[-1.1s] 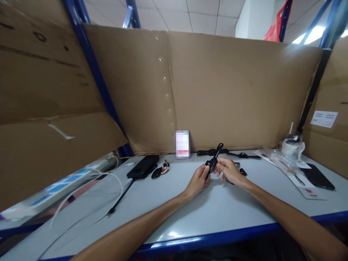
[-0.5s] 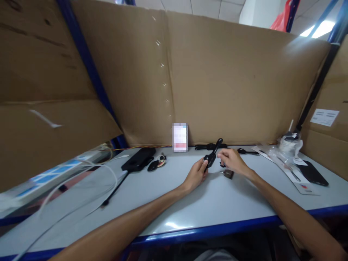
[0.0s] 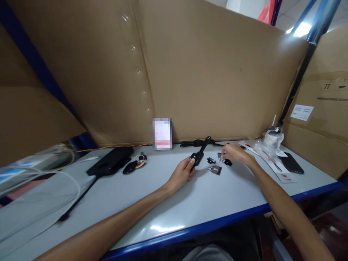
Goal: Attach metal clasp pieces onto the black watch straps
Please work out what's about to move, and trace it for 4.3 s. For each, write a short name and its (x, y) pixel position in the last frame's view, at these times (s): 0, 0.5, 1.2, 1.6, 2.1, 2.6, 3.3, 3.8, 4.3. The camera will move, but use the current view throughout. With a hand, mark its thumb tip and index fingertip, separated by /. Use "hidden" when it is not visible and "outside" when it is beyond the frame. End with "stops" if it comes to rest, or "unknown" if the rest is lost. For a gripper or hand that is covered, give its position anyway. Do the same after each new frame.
black watch with strap: (198, 157) (200, 159) (201, 164) (199, 165) (199, 167) stops
small metal clasp piece: (221, 159) (213, 159) (198, 158) hidden hidden hidden hidden hidden hidden
left hand: (199, 158)/(193, 165) (201, 159)/(195, 167) (202, 160)/(197, 167) (203, 160)/(195, 171) (202, 163)/(196, 169) (201, 164)/(196, 168) (201, 168)/(197, 169) stops

